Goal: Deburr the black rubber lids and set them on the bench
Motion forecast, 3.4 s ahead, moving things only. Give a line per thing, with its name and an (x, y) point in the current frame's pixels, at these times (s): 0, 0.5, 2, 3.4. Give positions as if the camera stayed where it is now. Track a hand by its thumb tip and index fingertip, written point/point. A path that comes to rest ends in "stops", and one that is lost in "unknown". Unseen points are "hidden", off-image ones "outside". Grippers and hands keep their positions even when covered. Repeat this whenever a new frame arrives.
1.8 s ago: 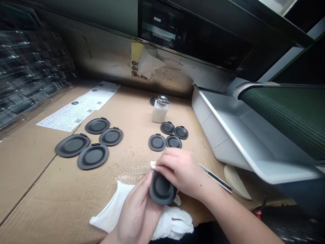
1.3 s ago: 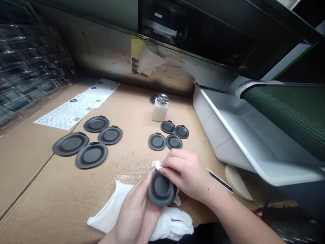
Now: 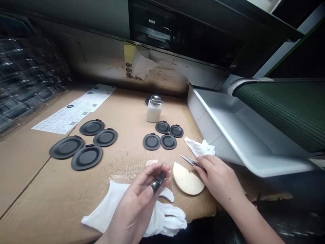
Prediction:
black rubber lid: (158, 182) (172, 197) (180, 196) (180, 195)
silver and black utility knife: (196, 163) (207, 176) (214, 189) (214, 175)
left hand: (152, 181)/(160, 165) (181, 210)/(171, 176) (184, 206)/(179, 182) (182, 205)/(178, 181)
right hand: (197, 166)/(195, 162) (212, 181)/(203, 172) (229, 198)/(213, 189) (227, 181)/(214, 173)

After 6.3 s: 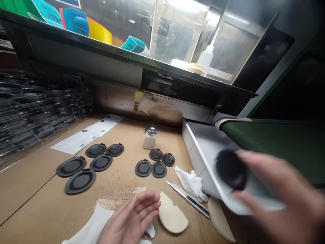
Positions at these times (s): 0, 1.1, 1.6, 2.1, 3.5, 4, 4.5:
black rubber lid: (231, 169) (134, 205) (135, 206) (135, 206) (124, 212) (135, 208) hidden
cream half-round sponge pad: (172, 216) (152, 206) (154, 214) (137, 213) hidden (142, 178) (129, 197)
left hand: (137, 193)/(155, 193) (127, 192)/(140, 188) (129, 191)/(141, 189) (128, 191)/(141, 187) (123, 196)/(139, 193) (125, 187)/(142, 184) unknown
right hand: (209, 200)/(210, 171) (144, 216)/(139, 203) (163, 214)/(154, 204) (147, 219)/(139, 210) unknown

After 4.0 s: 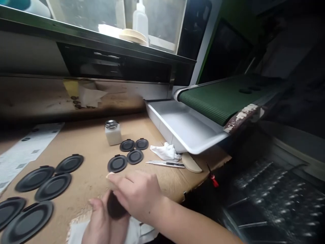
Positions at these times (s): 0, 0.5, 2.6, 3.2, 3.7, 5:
black rubber lid: (117, 205) hidden (112, 211) (117, 207) (114, 208) (120, 205)
cream half-round sponge pad: (112, 177) (103, 202) (162, 187) (156, 182) (119, 205) (157, 175)
right hand: (107, 203)/(102, 186) (105, 220)/(101, 197) (116, 202)/(111, 193) (157, 189)/(161, 182) (123, 214)/(121, 190) (154, 181)/(157, 167)

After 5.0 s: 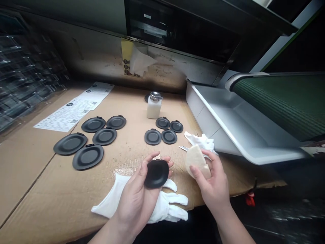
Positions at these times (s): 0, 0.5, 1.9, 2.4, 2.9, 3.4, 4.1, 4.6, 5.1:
silver and black utility knife: (187, 150) (187, 150) (187, 150) (187, 150) (187, 150) (187, 150) (187, 150) (187, 150) (193, 153)
cream half-round sponge pad: (197, 162) (147, 173) (160, 169) (199, 164) (192, 173) (176, 184) (166, 189) (188, 174) (181, 173)
left hand: (145, 161)/(156, 154) (136, 160)/(158, 159) (145, 158)/(158, 156) (139, 160)/(157, 156) (139, 161)/(158, 157) (140, 160)/(159, 157) (142, 159)/(157, 158) (140, 160)/(155, 156) (144, 161)/(152, 151)
right hand: (191, 167)/(198, 153) (149, 186)/(143, 166) (169, 169)/(164, 168) (201, 168)/(198, 158) (193, 175)/(191, 164) (173, 180)/(167, 173) (164, 191)/(157, 188) (185, 190)/(181, 171) (193, 156)/(192, 152)

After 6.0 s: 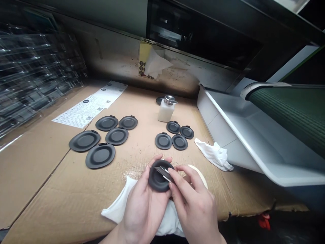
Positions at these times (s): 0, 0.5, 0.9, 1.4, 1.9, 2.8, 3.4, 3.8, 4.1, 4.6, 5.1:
black rubber lid: (161, 176) (162, 176) (162, 175) (162, 176) (169, 179) (166, 182) (169, 183) (175, 186) (177, 187) (176, 187) (178, 185)
small white wiping cloth: (214, 154) (214, 154) (214, 154) (214, 154) (202, 141) (176, 114) (222, 94) (183, 158) (174, 164) (169, 164) (176, 165)
silver and black utility knife: (166, 175) (165, 174) (165, 177) (198, 172) (212, 173) stops
left hand: (152, 166)/(158, 157) (153, 165)/(160, 157) (152, 165)/(160, 157) (152, 164)/(161, 156) (156, 164)/(171, 159) (153, 166)/(168, 163) (161, 169)/(172, 162) (168, 172)/(179, 165) (171, 172)/(181, 174) (171, 171)/(183, 177) (172, 169)/(182, 165)
right hand: (176, 184)/(169, 171) (176, 184)/(168, 171) (175, 185)/(168, 173) (195, 177)/(189, 166) (205, 145)/(201, 144) (165, 94)/(170, 95) (254, 82)/(250, 80) (189, 156)/(185, 159) (177, 164)/(172, 168) (171, 165)/(174, 168) (185, 165)/(191, 172)

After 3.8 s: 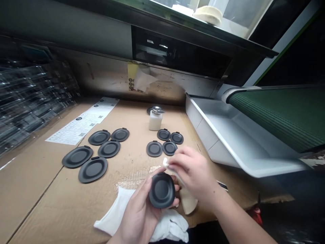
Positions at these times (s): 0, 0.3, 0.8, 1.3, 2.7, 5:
black rubber lid: (162, 190) (163, 191) (162, 190) (165, 189) (185, 149) (187, 148)
small white wiping cloth: (167, 163) (159, 169) (157, 170) (164, 170) hidden (220, 169)
left hand: (155, 177)/(166, 170) (158, 178)/(167, 178) (158, 177)/(168, 181) (159, 175)/(168, 170) (161, 178)/(167, 167) (173, 197)/(169, 177)
right hand: (172, 161)/(170, 164) (163, 170)/(159, 174) (159, 171)/(163, 174) (172, 170)/(177, 175) (186, 141)/(187, 145) (190, 193)/(179, 167)

